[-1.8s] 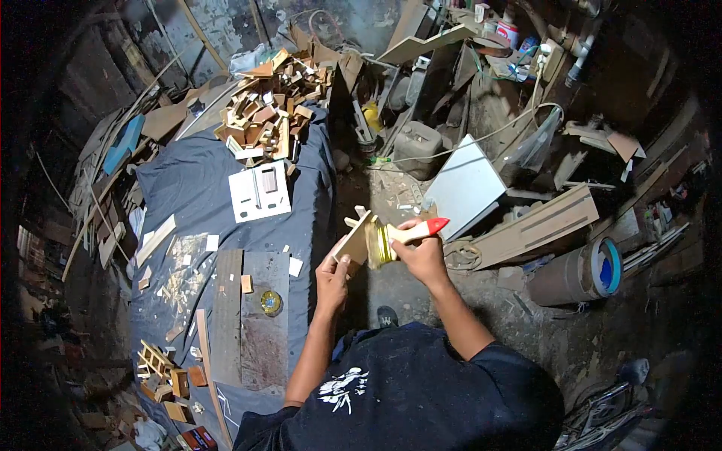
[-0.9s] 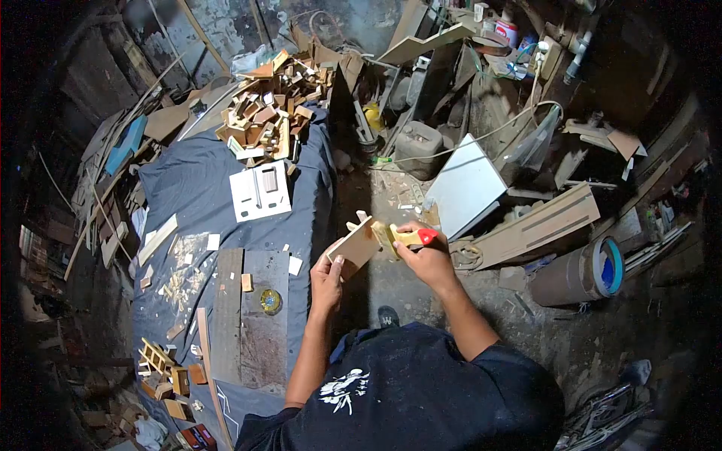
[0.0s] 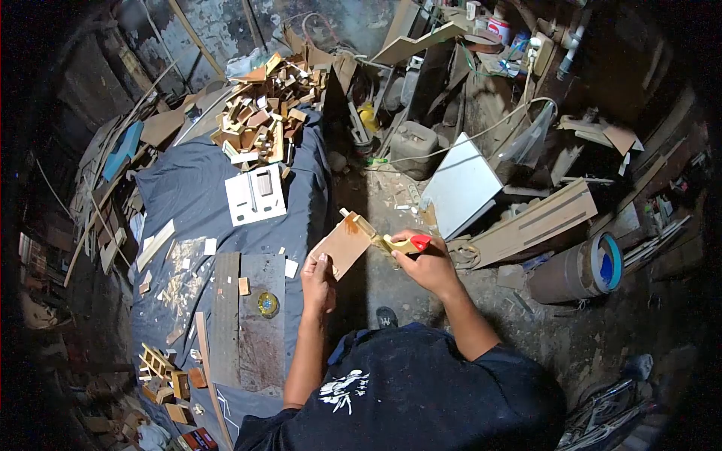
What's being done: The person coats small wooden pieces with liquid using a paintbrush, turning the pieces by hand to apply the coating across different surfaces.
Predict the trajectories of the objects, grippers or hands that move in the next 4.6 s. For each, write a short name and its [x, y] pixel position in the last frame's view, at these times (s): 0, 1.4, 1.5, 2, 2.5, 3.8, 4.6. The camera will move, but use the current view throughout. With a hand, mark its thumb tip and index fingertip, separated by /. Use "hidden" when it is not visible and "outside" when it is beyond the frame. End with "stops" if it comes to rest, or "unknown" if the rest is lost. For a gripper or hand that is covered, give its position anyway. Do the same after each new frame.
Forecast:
paintbrush with red-tipped wooden handle: [402, 245] [413, 238] [402, 240] [382, 241] [403, 237] [398, 235] [390, 230]
left hand: [325, 255]/[328, 247] [341, 257]/[335, 238] [340, 255]/[334, 237] [326, 249]/[327, 237] [320, 250]/[327, 240] [341, 251]/[344, 238] [333, 252]/[339, 237]
right hand: [396, 253]/[396, 240] [394, 242]/[403, 228] [394, 244]/[398, 231] [385, 247]/[383, 236] [404, 242]/[399, 230] [389, 240]/[390, 229] [379, 237]/[380, 224]

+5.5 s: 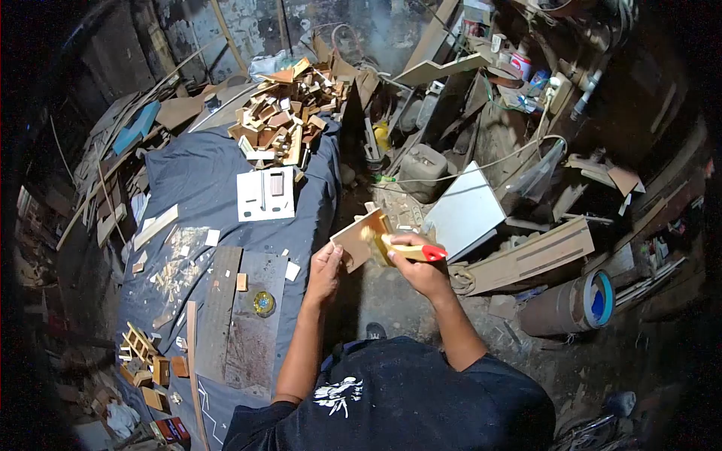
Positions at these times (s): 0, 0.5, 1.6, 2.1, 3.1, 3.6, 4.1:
small wooden furniture piece: [359, 240] [345, 237] [327, 250] [334, 237] [310, 240] [324, 231] [332, 230]
paintbrush with red-tipped wooden handle: [405, 251] [389, 254] [365, 242] [365, 253] [344, 260] [353, 249] [361, 248]
left hand: [341, 246]/[351, 241] [327, 246]/[336, 238] [316, 259]/[326, 252] [318, 258]/[328, 252] [297, 261]/[307, 248] [308, 253]/[315, 239] [314, 253]/[321, 239]
right hand: [394, 254]/[395, 242] [380, 255]/[381, 244] [353, 246]/[353, 232] [353, 255]/[354, 242] [337, 264]/[332, 253] [343, 255]/[341, 240] [351, 253]/[349, 240]

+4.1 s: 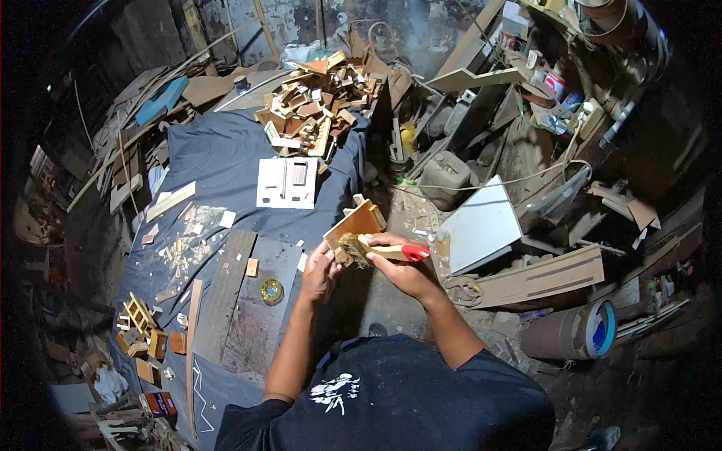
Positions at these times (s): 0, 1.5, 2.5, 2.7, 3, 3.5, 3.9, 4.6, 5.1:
small wooden furniture piece: [354, 229] [370, 228] [364, 229] [359, 227] [346, 231] [342, 232] [353, 241] [368, 244] [360, 238]
paintbrush with red-tipped wooden handle: [384, 251] [422, 236] [411, 246] [408, 246] [403, 236] [378, 247] [377, 251] [405, 242] [395, 250]
left hand: [334, 250]/[342, 236] [350, 267]/[359, 237] [338, 246]/[344, 233] [335, 247]/[341, 233] [323, 249]/[330, 236] [321, 252]/[327, 238] [338, 259]/[345, 243] [350, 258]/[359, 242] [341, 254]/[351, 240]
right hand: [373, 255]/[372, 242] [410, 239]/[401, 228] [400, 252]/[402, 239] [395, 250]/[397, 237] [390, 245]/[390, 233] [374, 254]/[370, 240] [372, 254]/[370, 240] [391, 249]/[392, 237] [389, 254]/[387, 242]

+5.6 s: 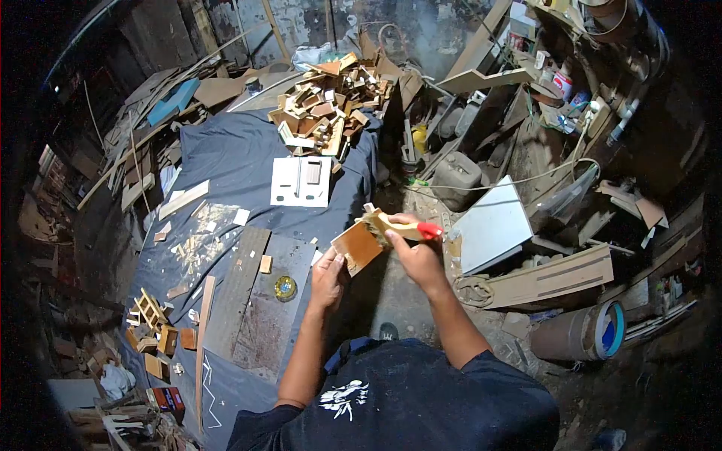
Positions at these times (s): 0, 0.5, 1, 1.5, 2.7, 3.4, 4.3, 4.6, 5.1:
small wooden furniture piece: [359, 242] [323, 240] [316, 256] [290, 272] [313, 323] [289, 314] [283, 323] [285, 319] [287, 336]
paintbrush with red-tipped wooden handle: [403, 229] [390, 240] [367, 277] [305, 331] [325, 348] [324, 351] [313, 335] [321, 347] [349, 344]
left hand: [340, 253]/[349, 238] [301, 258]/[308, 245] [292, 273]/[304, 259] [267, 293]/[278, 278] [293, 336]/[305, 321] [273, 333]/[283, 321] [275, 348]/[271, 329] [270, 338]/[276, 324] [266, 351]/[272, 336]
right hand: [385, 236]/[386, 224] [379, 248]/[378, 236] [367, 275]/[354, 270] [310, 328]/[296, 317] [315, 353]/[315, 343] [311, 355]/[311, 345] [301, 338]/[300, 328] [312, 352]/[312, 342] [346, 346]/[348, 332]

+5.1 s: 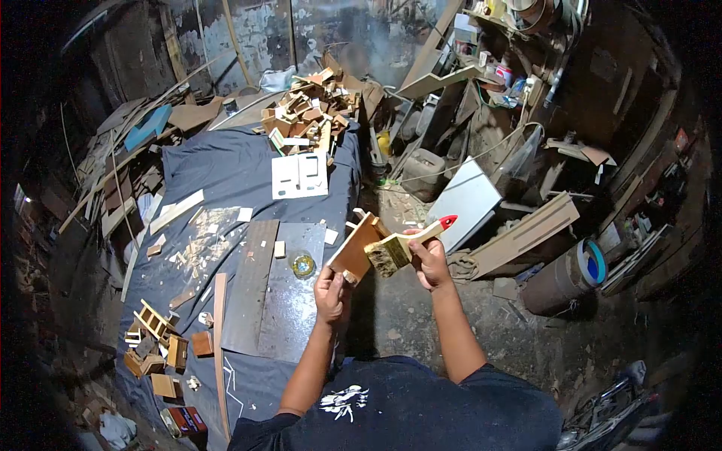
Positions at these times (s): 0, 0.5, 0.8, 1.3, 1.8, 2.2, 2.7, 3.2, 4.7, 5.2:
small wooden furniture piece: [357, 247] [363, 261] [368, 273] [367, 280] [350, 268] [349, 261] [338, 256] [343, 267] [333, 270] [322, 269]
paintbrush with red-tipped wooden handle: [410, 241] [409, 249] [409, 247] [389, 258] [388, 244] [378, 263] [362, 286] [395, 254] [385, 259] [377, 261]
left hand: [337, 269]/[339, 256] [334, 290]/[344, 257] [332, 274]/[344, 255] [350, 281]/[358, 278] [339, 282]/[346, 265] [337, 270]/[340, 254] [310, 266]/[323, 254] [314, 273]/[318, 258] [304, 276]/[304, 259] [295, 277]/[296, 261]
right hand: [408, 242]/[406, 232] [413, 246]/[404, 236] [411, 249]/[400, 242] [391, 269]/[382, 265] [380, 249]/[378, 239] [374, 270]/[371, 257] [362, 290]/[352, 277] [384, 256]/[384, 242] [376, 260]/[373, 248] [370, 268]/[369, 252]

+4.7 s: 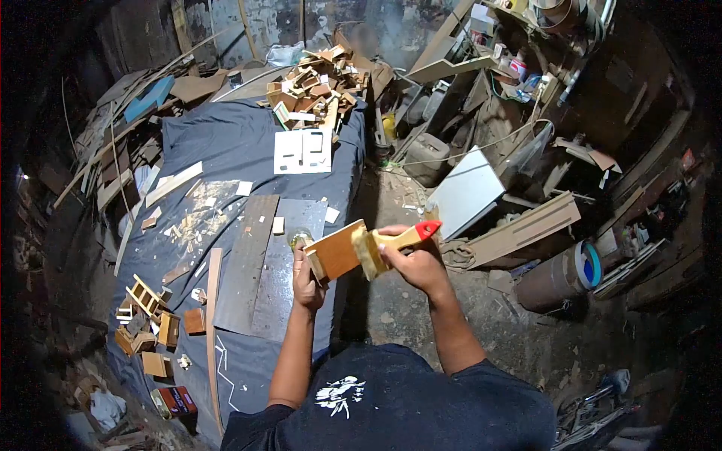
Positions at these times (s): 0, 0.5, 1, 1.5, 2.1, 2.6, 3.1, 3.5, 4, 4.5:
small wooden furniture piece: [337, 250] [326, 249] [322, 244] [322, 245] [311, 229] [345, 229] [360, 232] [353, 237] stops
paintbrush with red-tipped wooden handle: [395, 242] [388, 244] [396, 238] [387, 232] [367, 227] [379, 236] [397, 244] [391, 249] [400, 231] [420, 224]
left hand: [306, 256]/[307, 238] [297, 256]/[299, 239] [293, 255]/[297, 236] [292, 255]/[294, 237] [281, 244]/[285, 225] [315, 238]/[314, 223] [331, 232]/[332, 220] [329, 237]/[330, 227] [320, 237]/[322, 225] [323, 241]/[326, 229]
right hand: [385, 244]/[384, 230] [380, 251]/[379, 235] [383, 245]/[379, 232] [375, 238]/[371, 224] [360, 236]/[354, 218] [370, 241]/[367, 224] [387, 250]/[382, 234] [383, 253]/[377, 239] [392, 235]/[389, 224] [410, 225]/[411, 212]

